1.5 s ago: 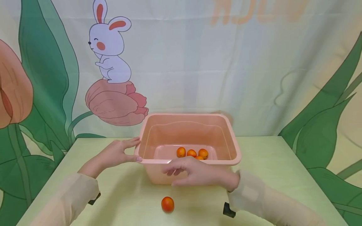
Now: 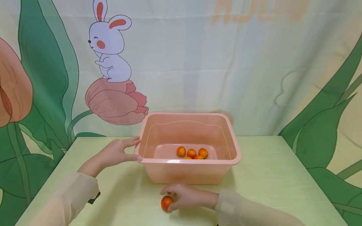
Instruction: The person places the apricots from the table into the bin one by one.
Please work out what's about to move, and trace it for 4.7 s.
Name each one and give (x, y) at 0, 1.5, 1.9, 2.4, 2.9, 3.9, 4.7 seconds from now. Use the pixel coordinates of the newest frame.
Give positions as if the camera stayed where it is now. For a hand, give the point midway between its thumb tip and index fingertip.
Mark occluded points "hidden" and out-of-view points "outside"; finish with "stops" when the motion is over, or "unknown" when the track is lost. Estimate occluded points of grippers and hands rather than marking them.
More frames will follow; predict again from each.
orange-red apricot: (167, 203) (165, 198) (164, 191) (163, 171) (171, 141) (185, 124) (186, 133)
right hand: (166, 195) (164, 191) (165, 187) (162, 168) (171, 140) (183, 124) (187, 133)

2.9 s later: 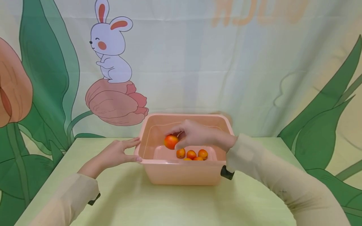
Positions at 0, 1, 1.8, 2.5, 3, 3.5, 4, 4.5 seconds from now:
orange-red apricot: (171, 141) (185, 125) (186, 134) (189, 142) (189, 146) (189, 149) (190, 153) (190, 154)
right hand: (171, 141) (183, 125) (187, 134) (187, 142) (187, 144) (188, 145) (189, 148) unknown

